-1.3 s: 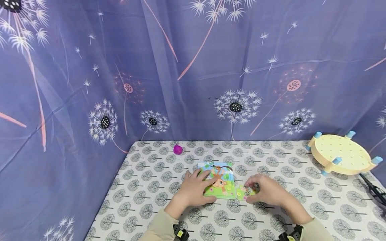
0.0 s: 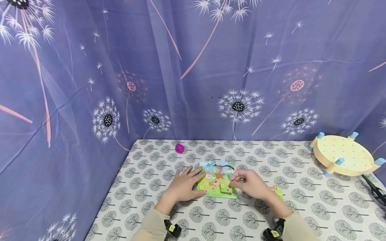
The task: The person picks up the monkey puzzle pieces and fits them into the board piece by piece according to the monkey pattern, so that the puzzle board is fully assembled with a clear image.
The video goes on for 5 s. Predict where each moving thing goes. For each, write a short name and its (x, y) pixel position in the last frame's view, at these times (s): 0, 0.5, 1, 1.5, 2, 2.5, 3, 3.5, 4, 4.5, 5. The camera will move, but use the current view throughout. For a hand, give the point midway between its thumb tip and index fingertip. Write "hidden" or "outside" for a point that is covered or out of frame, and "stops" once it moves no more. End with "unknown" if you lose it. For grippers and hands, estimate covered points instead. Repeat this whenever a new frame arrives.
green puzzle piece with yellow flowers: (226, 187) (208, 186) stops
puzzle piece with monkey face and pink flowers: (260, 194) (260, 194) (260, 194) (260, 194) (260, 194) (260, 194) (261, 194) (261, 195) (246, 190) (223, 187) (216, 188)
right hand: (232, 184) (216, 184) (211, 184) (218, 183) (241, 180) (260, 189) (264, 196) (265, 194) (250, 187) (228, 183) (220, 183)

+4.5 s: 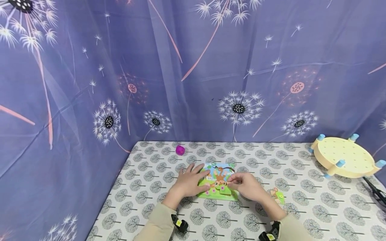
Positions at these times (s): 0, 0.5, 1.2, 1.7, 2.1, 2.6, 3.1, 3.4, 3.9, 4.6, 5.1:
green puzzle piece with orange monkey arm: (278, 196) (278, 196) (278, 196) (279, 196) (279, 195) (278, 196) (279, 197) (276, 197) (252, 189) (229, 188) (230, 190)
right hand: (229, 185) (221, 185) (228, 183) (257, 184) (275, 193) (278, 198) (282, 201) (280, 197) (258, 188) (234, 187) (232, 189)

